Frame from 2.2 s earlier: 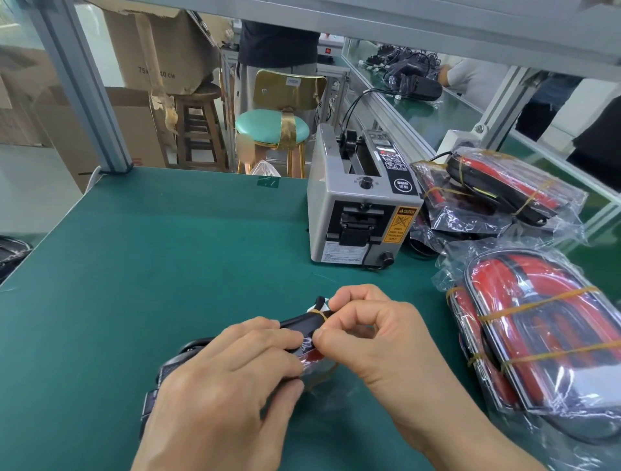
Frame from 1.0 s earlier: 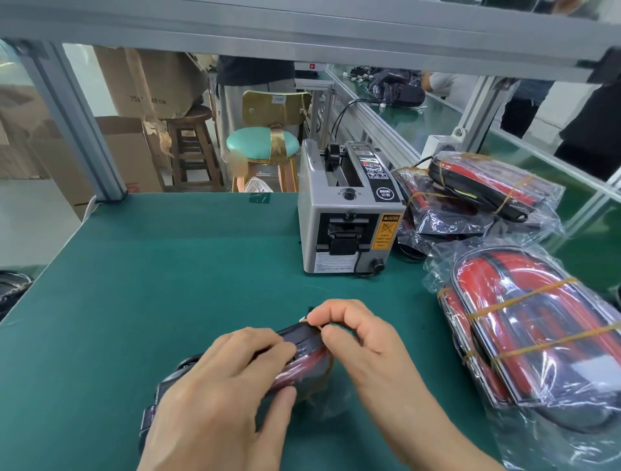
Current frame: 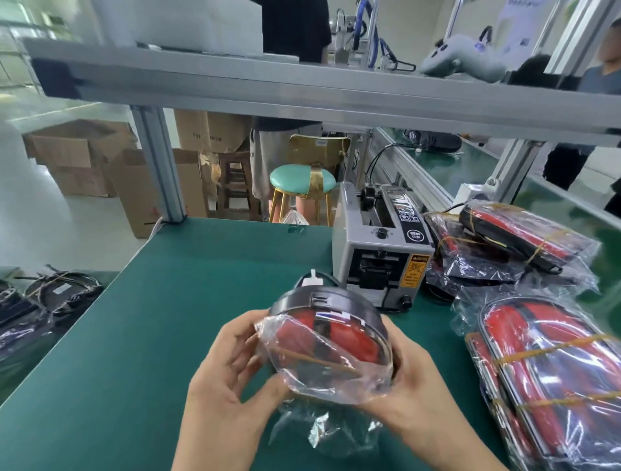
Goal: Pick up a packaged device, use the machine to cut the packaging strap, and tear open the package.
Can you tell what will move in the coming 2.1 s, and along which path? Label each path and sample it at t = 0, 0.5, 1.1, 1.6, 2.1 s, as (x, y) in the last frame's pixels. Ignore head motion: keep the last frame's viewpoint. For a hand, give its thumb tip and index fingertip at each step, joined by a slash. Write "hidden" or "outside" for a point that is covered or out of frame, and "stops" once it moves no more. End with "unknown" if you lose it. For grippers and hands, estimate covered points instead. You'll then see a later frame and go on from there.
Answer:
red and black device in clear bag with rubber bands: (325, 348) (322, 349) (342, 358) (331, 364) (331, 363)
left hand: (307, 396)/(284, 320) (313, 375)/(292, 324) (337, 340)/(317, 305) (302, 339)/(310, 327) (296, 305)/(302, 323)
right hand: (322, 388)/(328, 315) (316, 387)/(336, 300) (358, 293)/(343, 309) (353, 372)/(363, 363) (353, 324)/(355, 345)

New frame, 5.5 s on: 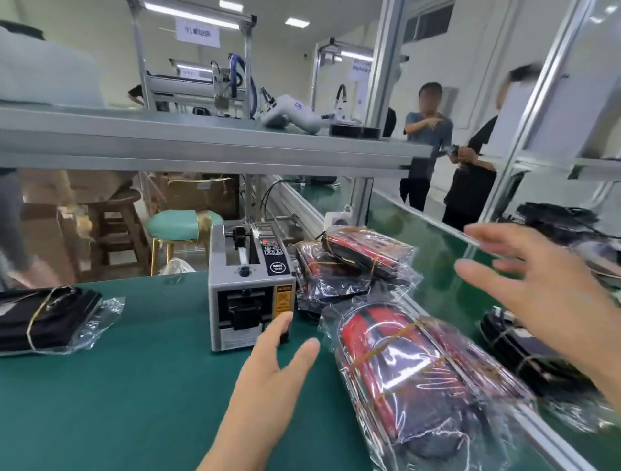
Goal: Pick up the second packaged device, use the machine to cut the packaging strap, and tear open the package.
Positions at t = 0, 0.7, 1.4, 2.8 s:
red and black device in clear bag with rubber bands: (400, 374) (410, 373) (219, 396) (184, 394)
left hand: (310, 335)/(292, 302) (401, 373)/(366, 364) (219, 385)/(201, 345) (169, 397)/(149, 411)
right hand: (464, 246)/(466, 210) (406, 318)/(419, 332) (242, 414)/(237, 376) (219, 358)/(219, 376)

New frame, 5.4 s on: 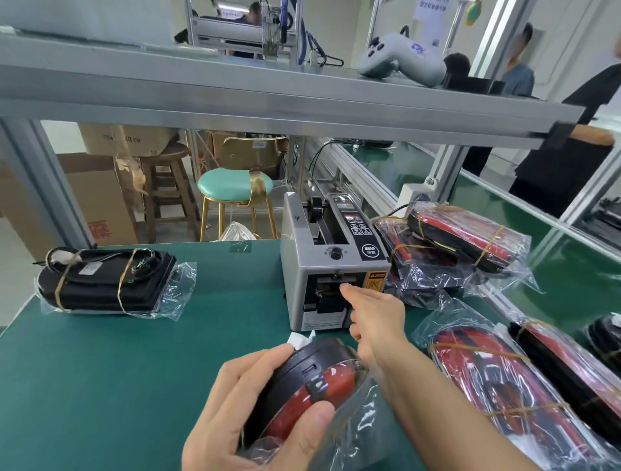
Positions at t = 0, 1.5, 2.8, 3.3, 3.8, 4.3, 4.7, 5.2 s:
red and black device in clear bag with rubber bands: (306, 403) (312, 422) (309, 414) (314, 410) (313, 413) (315, 413) (325, 414) (320, 408)
left hand: (344, 365)/(310, 324) (364, 421)/(315, 370) (358, 416)/(302, 373) (359, 415)/(330, 377) (356, 409)/(342, 379) (356, 407)/(341, 381) (361, 411)/(343, 384) (360, 413)/(333, 369)
right hand: (339, 287)/(343, 289) (342, 377)/(337, 388) (345, 372)/(346, 391) (329, 372)/(338, 394) (330, 369)/(330, 386) (330, 371)/(330, 384) (336, 354)/(342, 364) (343, 351)/(332, 343)

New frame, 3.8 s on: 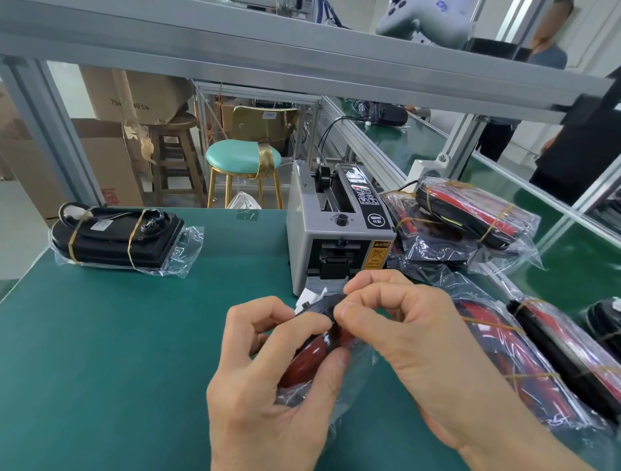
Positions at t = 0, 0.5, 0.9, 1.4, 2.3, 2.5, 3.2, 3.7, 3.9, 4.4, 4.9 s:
red and black device in clear bag with rubber bands: (312, 352) (315, 352) (324, 353) (319, 349) (281, 363) (277, 365) (285, 363) (270, 366) (271, 366) (284, 359) (269, 375)
left hand: (353, 351)/(342, 323) (354, 350)/(341, 325) (359, 353)/(343, 328) (357, 355)/(333, 314) (226, 402)/(225, 348) (277, 407)/(245, 339) (263, 397)/(253, 326) (255, 406)/(240, 336) (256, 409)/(240, 341) (293, 414)/(256, 352) (281, 402)/(268, 381)
right hand: (331, 314)/(330, 329) (331, 316)/(330, 328) (337, 300)/(343, 311) (344, 304)/(334, 294) (316, 379)/(310, 346) (306, 379)/(300, 342) (355, 274)/(355, 276) (338, 257)/(354, 263) (340, 257)/(355, 262) (318, 270)/(339, 293) (287, 348)/(280, 357)

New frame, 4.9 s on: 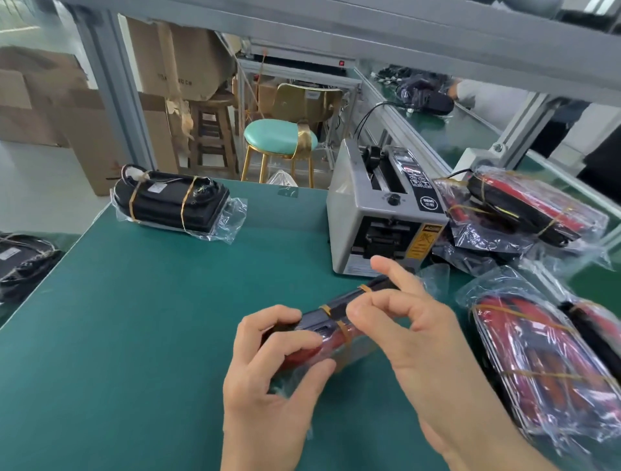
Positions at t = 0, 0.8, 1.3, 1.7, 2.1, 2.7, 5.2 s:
left hand: (335, 363)/(325, 341) (342, 361)/(307, 331) (341, 364)/(329, 333) (340, 359)/(331, 342) (345, 354)/(326, 341) (340, 371)/(330, 330) unknown
right hand: (349, 311)/(340, 320) (328, 330)/(323, 334) (327, 331)/(320, 336) (353, 321)/(353, 325) (316, 328)/(337, 315) (345, 327)/(336, 307) (388, 235)/(395, 237)

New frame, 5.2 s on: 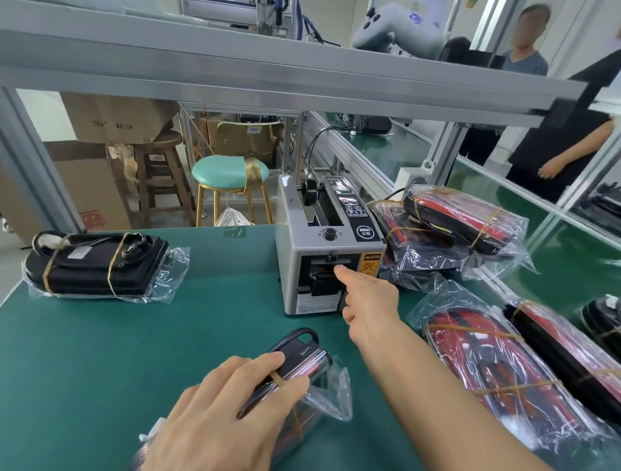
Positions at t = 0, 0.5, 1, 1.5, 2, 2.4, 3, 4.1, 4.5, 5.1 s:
red and black device in clear bag with rubber bands: hidden hidden (265, 401) (259, 401) (263, 414) (263, 415) (263, 415) (267, 421) (269, 418) (276, 395)
right hand: (331, 269)/(338, 271) (347, 279)/(358, 284) (332, 269)/(342, 273) (337, 311)/(340, 329) (320, 344)/(322, 356) (318, 350)/(322, 365) (317, 354)/(320, 367) (339, 345)/(346, 329) (330, 354)/(322, 347) (302, 407)/(313, 328)

